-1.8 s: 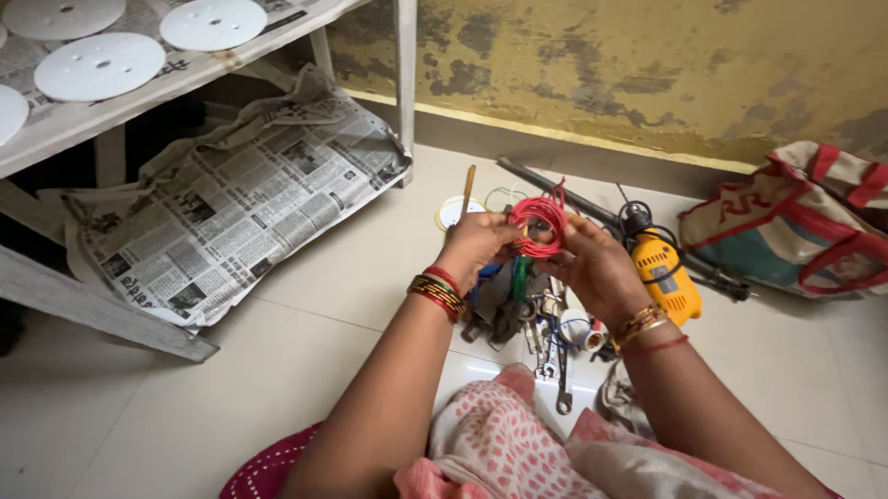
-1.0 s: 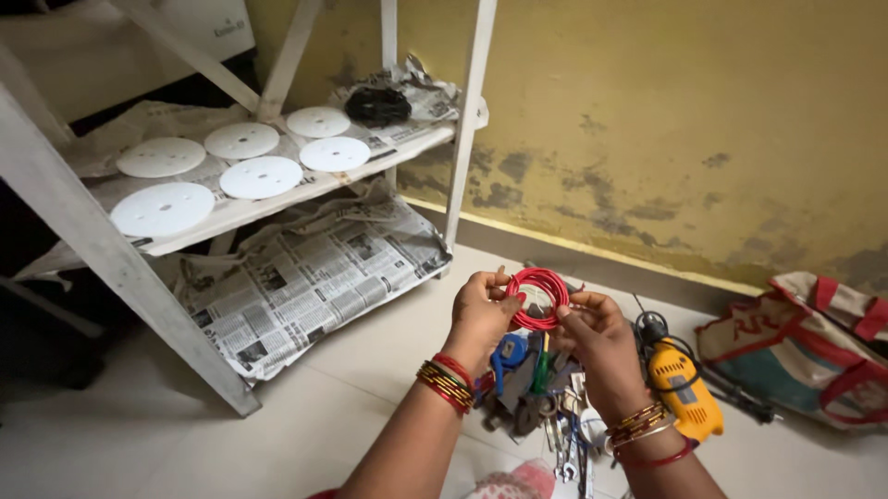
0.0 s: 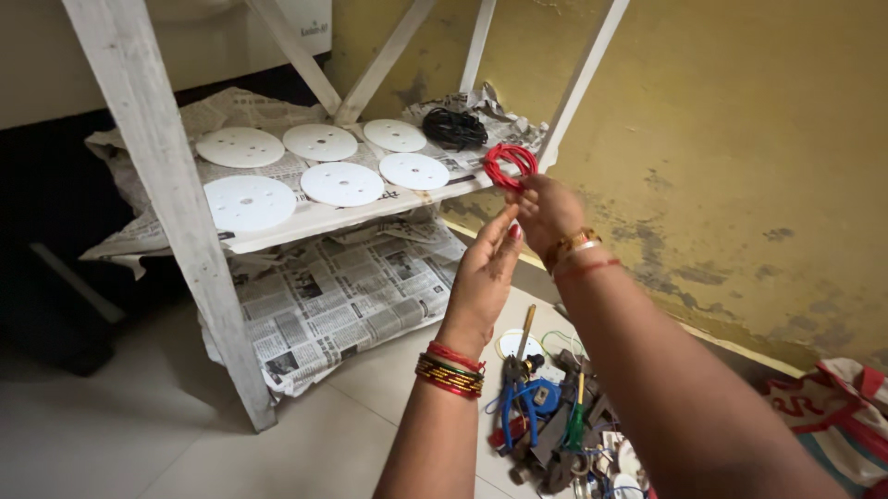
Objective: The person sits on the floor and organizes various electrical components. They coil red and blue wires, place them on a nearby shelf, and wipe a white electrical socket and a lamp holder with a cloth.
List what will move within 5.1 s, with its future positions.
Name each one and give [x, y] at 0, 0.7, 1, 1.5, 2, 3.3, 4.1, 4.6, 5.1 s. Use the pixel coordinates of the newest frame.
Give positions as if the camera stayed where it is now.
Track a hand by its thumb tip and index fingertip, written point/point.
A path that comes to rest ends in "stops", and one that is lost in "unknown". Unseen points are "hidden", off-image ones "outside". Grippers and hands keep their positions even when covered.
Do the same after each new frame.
thick red wire coil: [509, 165] [512, 140] [513, 140] [513, 140] [513, 140] [513, 140] [513, 140] [513, 140] hidden
thin red wire: [622, 339] [622, 339] [622, 339] [622, 339] [622, 339] [622, 339] [614, 338] [666, 336] [697, 391]
left hand: [520, 228]/[521, 203] [520, 234]/[521, 214] [516, 232]/[507, 213] [540, 242]/[521, 204] [605, 299]/[589, 260] [615, 374]/[614, 334] [612, 372]/[609, 332] [636, 383]/[633, 340] [678, 400]/[672, 394]
right hand: [528, 176]/[527, 182] [500, 159]/[502, 151] [519, 180]/[519, 167] [561, 238]/[572, 210] [610, 293]/[619, 268] [641, 359]/[647, 340] [604, 362]/[615, 345] [674, 368]/[682, 341] [700, 470]/[705, 415]

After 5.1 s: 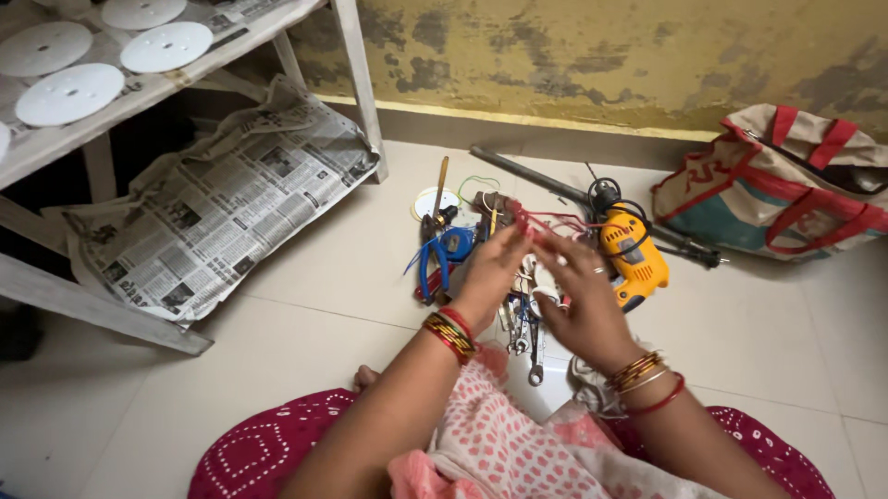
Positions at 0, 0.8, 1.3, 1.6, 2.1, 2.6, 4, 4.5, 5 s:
thin red wire: [538, 222] [546, 219] [548, 237] [551, 238] [551, 240] [551, 250] [532, 219] [510, 233] [537, 246]
left hand: [527, 235]/[534, 228] [526, 249]/[524, 238] [540, 262]/[534, 256] [540, 268]/[527, 263] [512, 229]/[504, 239] [486, 217]/[487, 233] [523, 236]/[519, 236] [508, 224]/[513, 223] [541, 261]/[532, 238]
right hand: [537, 297]/[533, 246] [545, 263]/[550, 229] [547, 257]/[547, 240] [552, 260]/[541, 246] [596, 237]/[583, 234] [593, 237]/[582, 238] [546, 251]/[533, 236] [534, 285]/[526, 266] [573, 236]/[564, 240]

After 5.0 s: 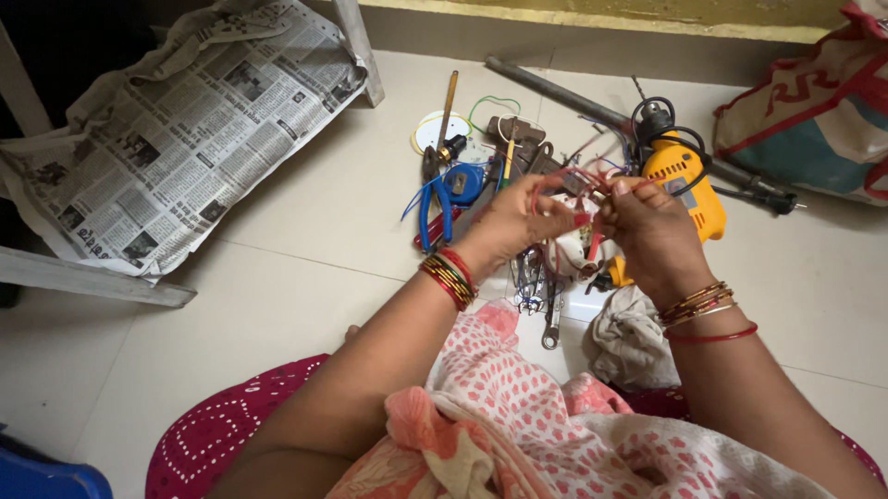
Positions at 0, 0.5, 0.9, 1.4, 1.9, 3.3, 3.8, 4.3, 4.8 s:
thin red wire: [572, 197] [581, 193] [569, 212] [587, 217] [587, 223] [539, 208] [531, 206] [560, 226] [560, 204]
left hand: [575, 217]/[565, 186] [554, 179]/[565, 189] [545, 168]/[560, 185] [586, 206]/[597, 225] [587, 218]/[586, 214] [518, 164]/[531, 185] [517, 160]/[525, 175] [553, 169]/[550, 185] [553, 182]/[543, 189]
right hand: [621, 183]/[608, 188] [622, 187]/[646, 159] [588, 203]/[586, 179] [621, 188]/[609, 191] [627, 190]/[621, 191] [552, 233]/[543, 217] [533, 242]/[538, 246] [553, 232]/[603, 240] [591, 208]/[573, 205]

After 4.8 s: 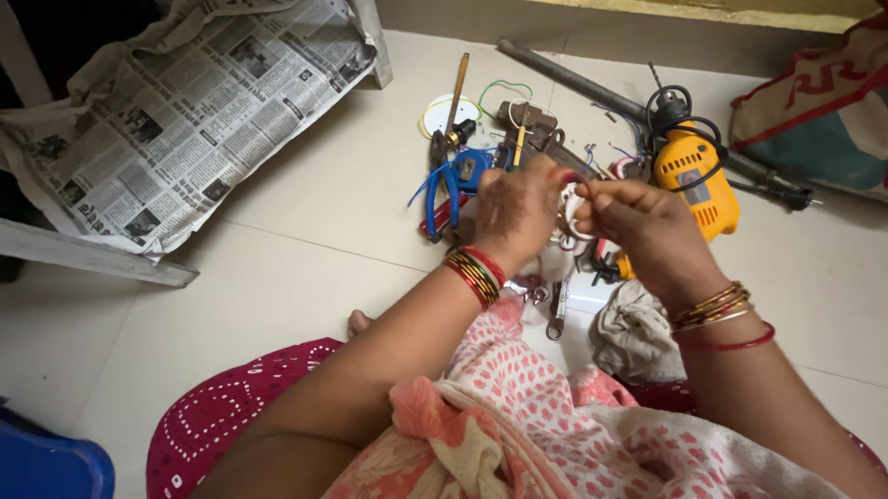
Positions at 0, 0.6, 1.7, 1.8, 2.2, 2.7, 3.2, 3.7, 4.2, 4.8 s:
thin red wire: [572, 194] [568, 202] [584, 198] [588, 205] [584, 176] [575, 171] [578, 189] [578, 187] [555, 181] [592, 203]
left hand: [566, 170]/[555, 178] [574, 168]/[588, 171] [575, 170]/[590, 183] [585, 181]/[585, 194] [570, 183]/[576, 175] [552, 137]/[565, 173] [578, 169]/[592, 185] [559, 141]/[586, 171] [526, 132]/[551, 137] [568, 171]/[580, 196]
right hand: [604, 199]/[586, 196] [578, 202]/[567, 191] [607, 190]/[611, 225] [638, 178]/[621, 193] [613, 184]/[585, 183] [568, 218]/[566, 229] [578, 221]/[578, 195] [598, 220]/[610, 209] [607, 214]/[619, 205] [658, 157]/[661, 189]

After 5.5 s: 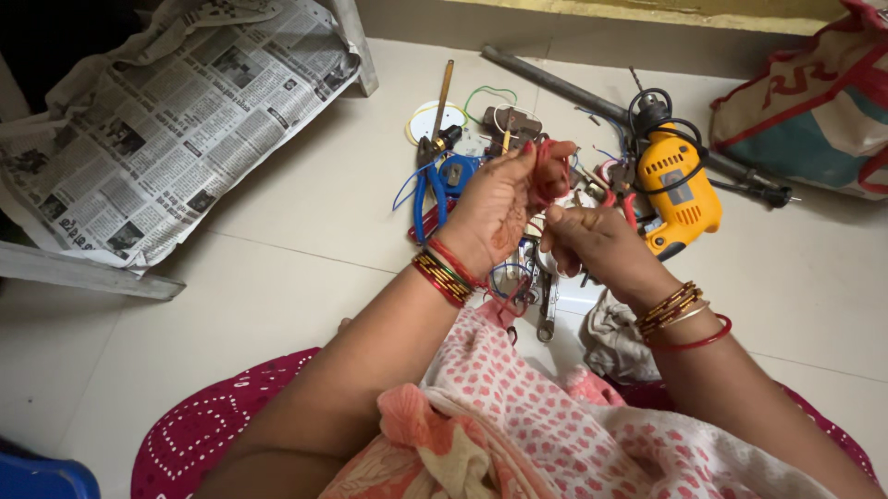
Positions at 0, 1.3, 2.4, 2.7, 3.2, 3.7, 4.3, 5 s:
thin red wire: [549, 177] [572, 171] [548, 155] [584, 184] [578, 205] [558, 136] [591, 184] [557, 151]
left hand: [532, 141]/[569, 148] [557, 186]/[565, 178] [523, 121]/[555, 117] [572, 162]/[593, 188] [577, 225]/[564, 222] [550, 127]/[579, 111] [585, 178]/[596, 212] [551, 139]/[571, 137]
right hand: [550, 213]/[548, 252] [614, 182]/[589, 186] [574, 208]/[595, 220] [582, 219]/[590, 200] [591, 212]/[607, 211] [569, 205]/[556, 199] [592, 212]/[613, 220] [591, 193]/[574, 178]

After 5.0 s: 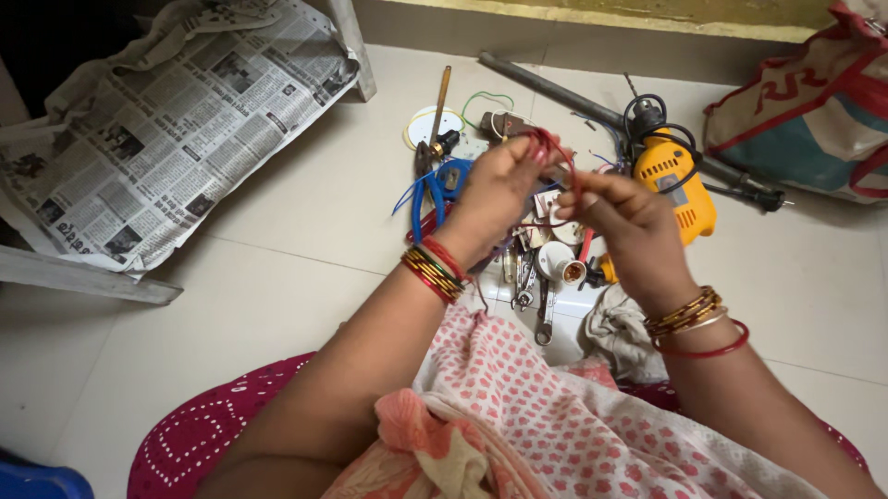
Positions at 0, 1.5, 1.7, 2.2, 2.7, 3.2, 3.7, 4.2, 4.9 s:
thin red wire: [552, 155] [545, 134] [510, 114] [484, 111] [461, 106] [539, 174] [511, 146] [413, 108] [478, 133]
thin blue wire: hidden hidden hidden [608, 186] [608, 185] [577, 173] [561, 138] [405, 43] [465, 85]
left hand: [547, 143]/[566, 141] [498, 102]/[546, 105] [463, 93]/[495, 90] [439, 86]/[472, 79] [421, 66]/[463, 75] [551, 172]/[553, 182] [500, 119]/[509, 142] [359, 68]/[382, 91] [425, 85]/[448, 110]
right hand: [586, 197]/[569, 181] [625, 182]/[648, 174] [621, 186]/[674, 146] [651, 181]/[684, 148] [630, 195]/[631, 161] [585, 226]/[583, 199] [584, 203]/[602, 180] [646, 201]/[641, 186] [477, 385]/[471, 381]

